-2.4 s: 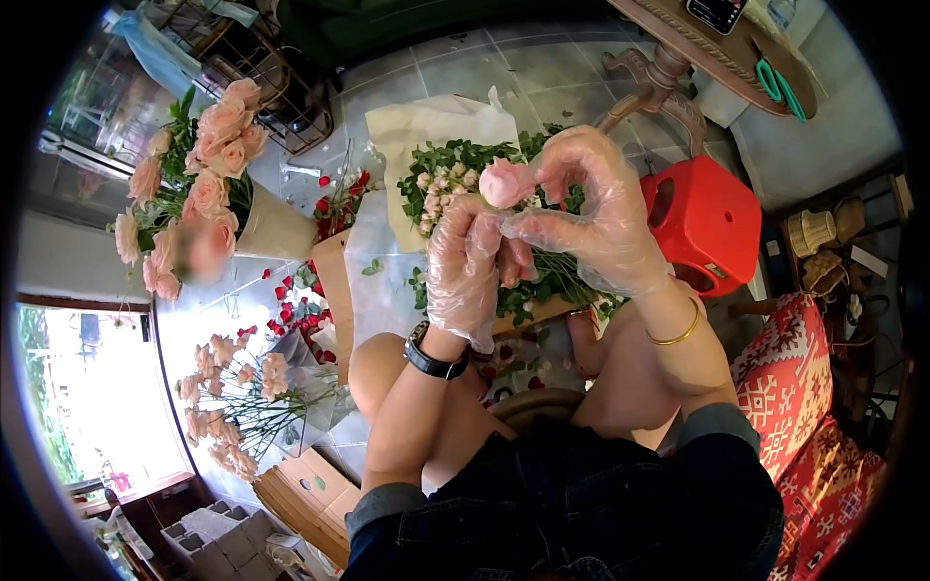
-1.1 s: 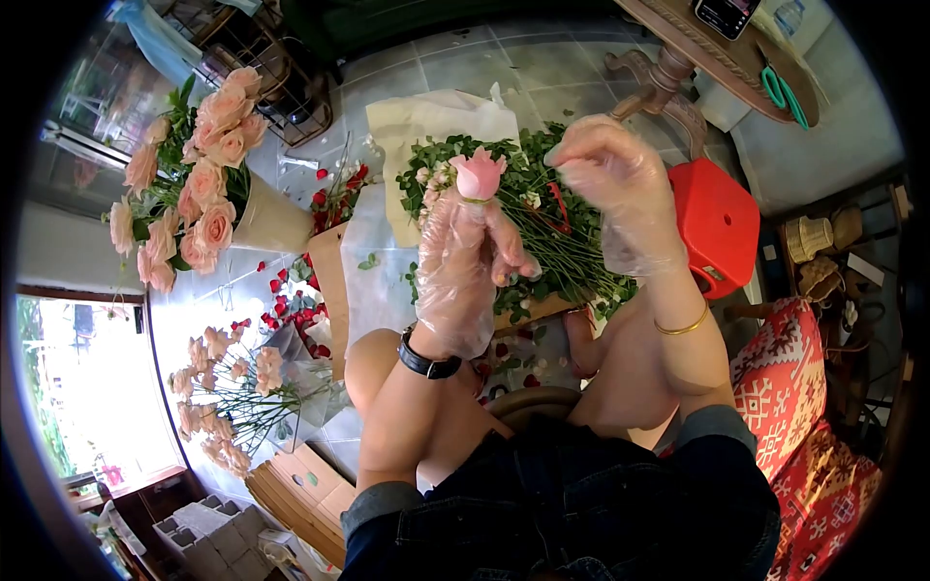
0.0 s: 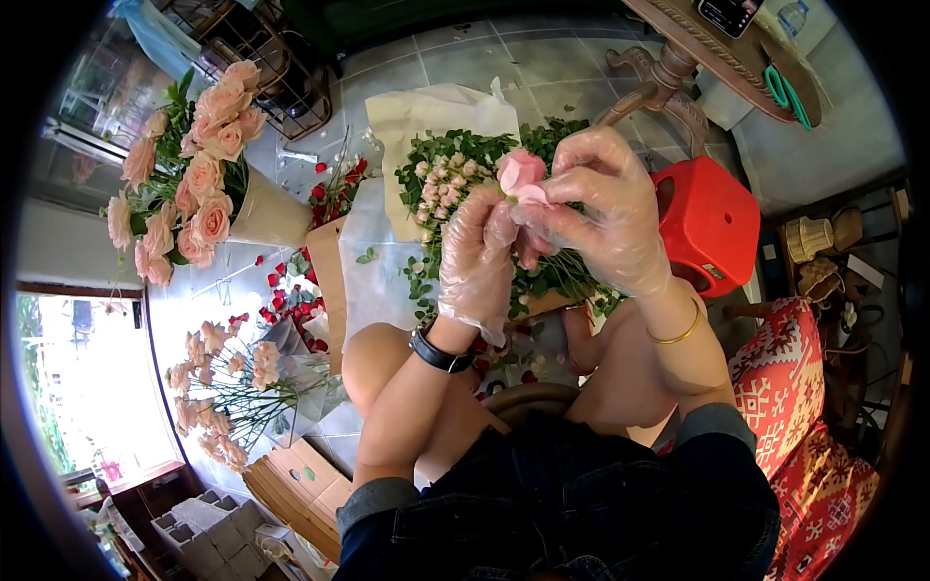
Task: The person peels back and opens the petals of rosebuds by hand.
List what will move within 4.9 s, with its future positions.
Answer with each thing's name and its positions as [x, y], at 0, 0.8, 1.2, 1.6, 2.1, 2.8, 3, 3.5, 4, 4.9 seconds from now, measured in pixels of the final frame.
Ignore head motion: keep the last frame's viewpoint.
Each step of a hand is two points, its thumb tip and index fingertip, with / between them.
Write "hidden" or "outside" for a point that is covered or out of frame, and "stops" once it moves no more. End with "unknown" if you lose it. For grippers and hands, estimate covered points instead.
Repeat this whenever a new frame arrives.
pink rose with stem: [520, 174] [510, 181] [524, 185] [519, 182] [493, 191] [533, 189] [529, 182] [528, 181] [523, 212] [521, 229]
left hand: [510, 204]/[520, 209] [499, 185]/[528, 190] [508, 199]/[530, 180] [507, 196]/[528, 198] [486, 204]/[517, 220] [515, 210]/[522, 215] [517, 209]/[523, 218] [525, 213]/[525, 228] [523, 223]/[535, 205] [509, 239]/[517, 216]
right hand: [532, 216]/[543, 196] [547, 205]/[545, 169] [535, 219]/[547, 194] [534, 221]/[542, 198] [584, 164]/[579, 141] [541, 226]/[553, 193] [546, 209]/[557, 180] [548, 211]/[558, 202] [578, 201]/[598, 153] [545, 237]/[555, 198]

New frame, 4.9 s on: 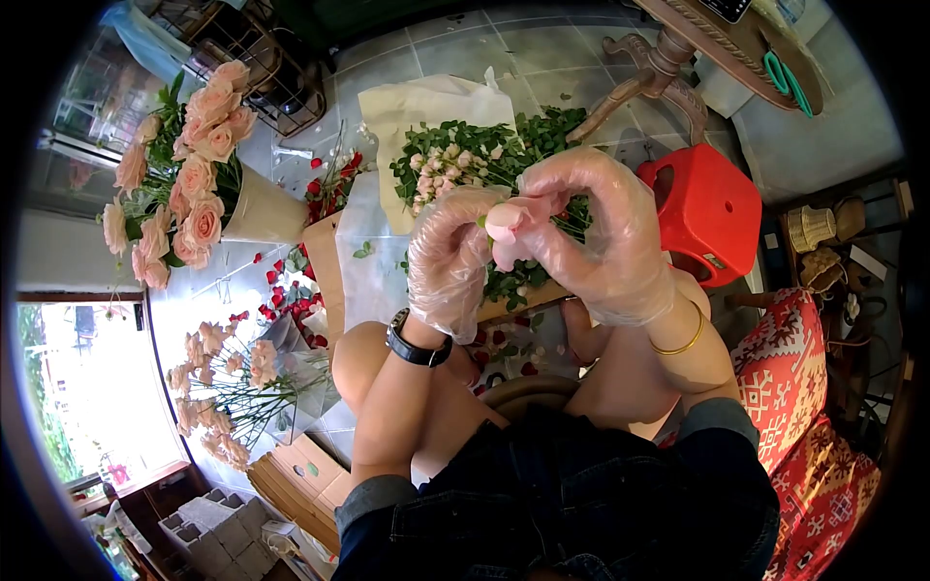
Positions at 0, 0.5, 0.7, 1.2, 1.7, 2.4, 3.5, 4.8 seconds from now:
right hand: [530, 232]/[539, 191] [555, 201]/[535, 183] [555, 209]/[541, 183] [545, 215]/[556, 170] [543, 223]/[541, 172] [532, 224]/[529, 210] [551, 192]/[525, 213] [544, 215]/[540, 194]

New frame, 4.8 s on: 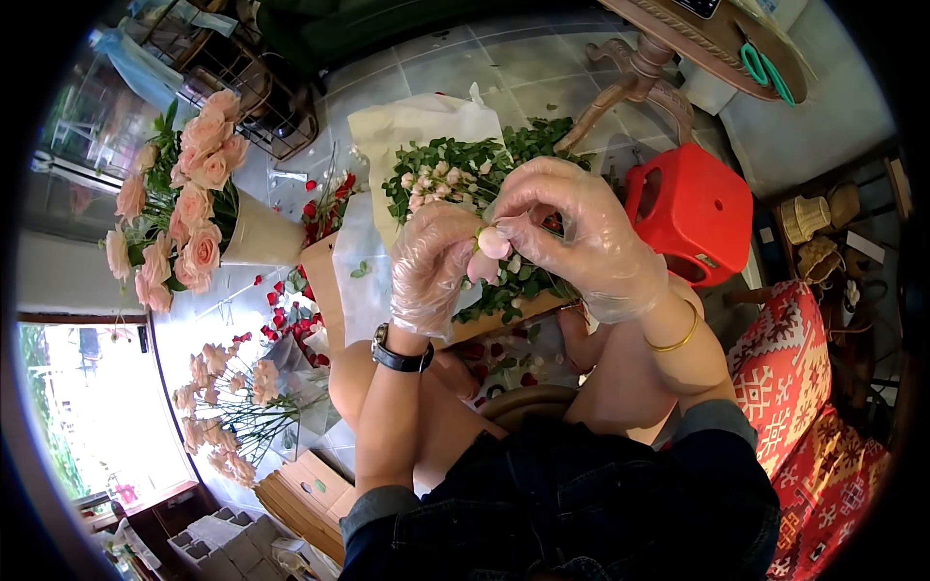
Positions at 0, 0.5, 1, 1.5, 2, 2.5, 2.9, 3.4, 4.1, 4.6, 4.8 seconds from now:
pink rose with stem: [493, 243] [487, 249] [470, 231] [488, 232] [490, 242] [500, 256] [495, 259] [470, 248] [493, 244] [504, 260] [504, 265]
left hand: [479, 245]/[477, 231] [488, 258]/[476, 235] [455, 251]/[457, 227] [465, 241]/[485, 237] [483, 254]/[488, 248] [496, 266]/[500, 248] [494, 267]/[493, 245] [466, 271]/[478, 247] [493, 256]/[498, 248] [495, 268]/[507, 253] [498, 273]/[513, 253]
right hand: [510, 232]/[505, 212] [509, 235]/[500, 233] [515, 235]/[515, 168] [503, 236]/[514, 192] [514, 228]/[525, 211] [515, 245]/[512, 232] [516, 239]/[510, 239] [558, 144]/[525, 163] [511, 245]/[521, 222] [518, 237]/[514, 218] [519, 254]/[512, 243]

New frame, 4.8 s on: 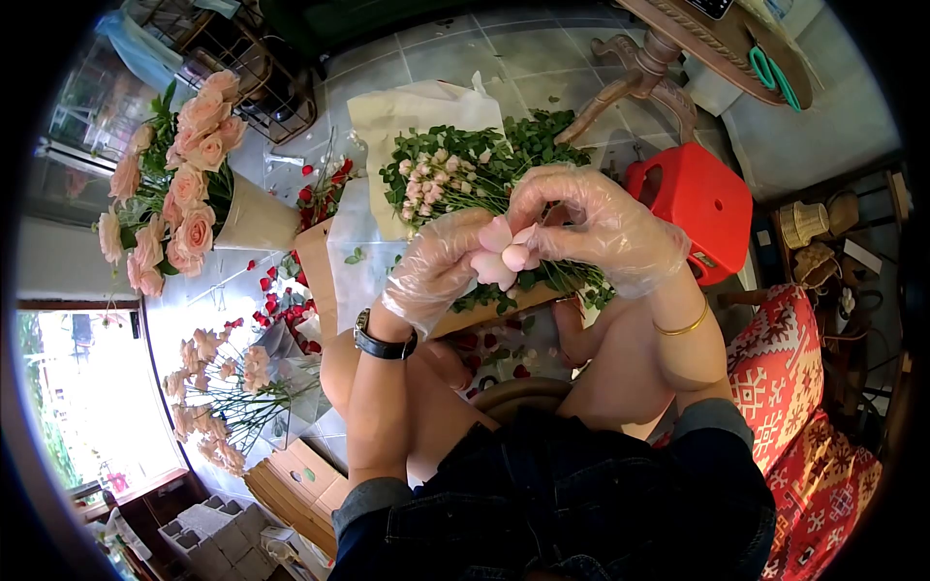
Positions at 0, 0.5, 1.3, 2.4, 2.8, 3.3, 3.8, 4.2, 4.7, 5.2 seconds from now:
pink rose with stem: [509, 253] [504, 250] [492, 260] [110, 350] [131, 556] [155, 462] hidden hidden hidden hidden
pale pink rose with stem: hidden hidden hidden hidden hidden hidden hidden hidden [431, 108] [297, 140]
left hand: [502, 261]/[517, 240] [491, 257]/[503, 230] [477, 262]/[505, 246] [121, 367]/[124, 346] [133, 553]/[133, 543] [159, 458]/[153, 446] [267, 419]/[250, 420] [382, 174]/[375, 147] [364, 141]/[363, 127] [325, 143]/[347, 123]
right hand: [525, 241]/[517, 230] [518, 231]/[514, 230] [558, 146]/[534, 188] [496, 179]/[485, 180] [487, 192]/[479, 193] [490, 186]/[484, 189] [520, 180]/[528, 183] [506, 210]/[510, 200] [496, 160]/[488, 149] [446, 228]/[416, 210]

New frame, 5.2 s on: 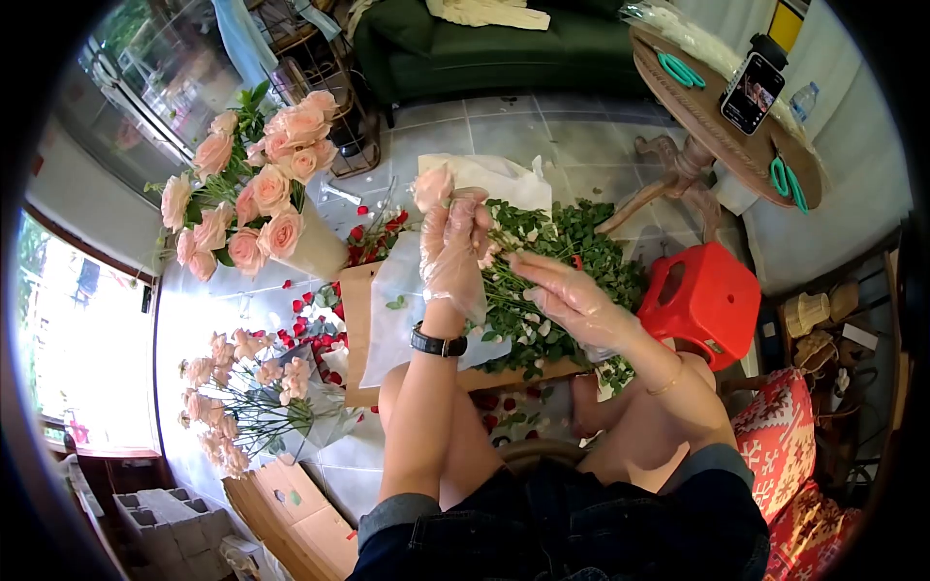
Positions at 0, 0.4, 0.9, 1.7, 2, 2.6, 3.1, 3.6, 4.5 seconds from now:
pale pink rose with stem: [433, 187] [472, 214] [497, 212] [537, 216] [541, 226] [528, 216] [555, 227] stops
left hand: [461, 198]/[475, 186] [505, 225]/[520, 223] [525, 222]/[531, 213] [537, 237]/[542, 242] [543, 247]/[546, 246] [524, 238]/[538, 252] [547, 252]/[562, 266] [547, 250]/[559, 259] [549, 252]/[554, 291]
right hand: [538, 289]/[516, 271] [835, 456]/[802, 465] [789, 441]/[770, 441] [567, 236]/[572, 212] [558, 251]/[569, 227] [582, 240]/[586, 223] [569, 256]/[577, 234] [574, 249]/[574, 239] [572, 258]/[576, 246]

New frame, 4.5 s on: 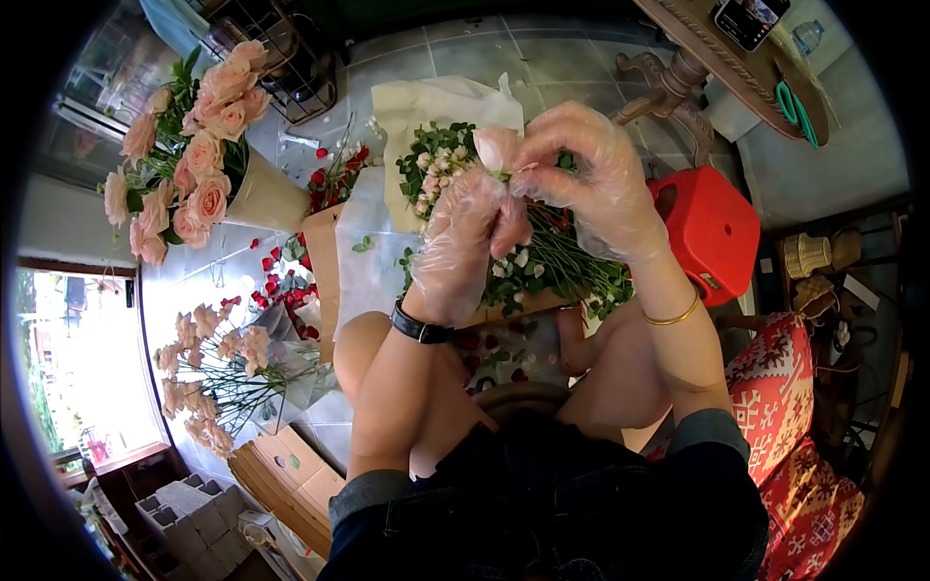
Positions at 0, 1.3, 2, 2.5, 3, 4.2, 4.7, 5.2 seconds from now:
pale pink rose with stem: [497, 148] [487, 145] [464, 136] [498, 145] [476, 131] [498, 148] [477, 136] [504, 145]
left hand: [489, 174]/[504, 225] [496, 176]/[507, 176] [468, 164]/[488, 177] [494, 177]/[511, 172] [478, 173]/[504, 172] [506, 187]/[510, 187] [474, 169]/[486, 188] [501, 182]/[503, 179]
right hand: [525, 180]/[528, 164] [513, 176]/[521, 156] [549, 145]/[555, 136] [514, 186]/[524, 152] [570, 129]/[558, 125] [522, 176]/[514, 150] [568, 134]/[584, 124] [515, 186]/[534, 146]

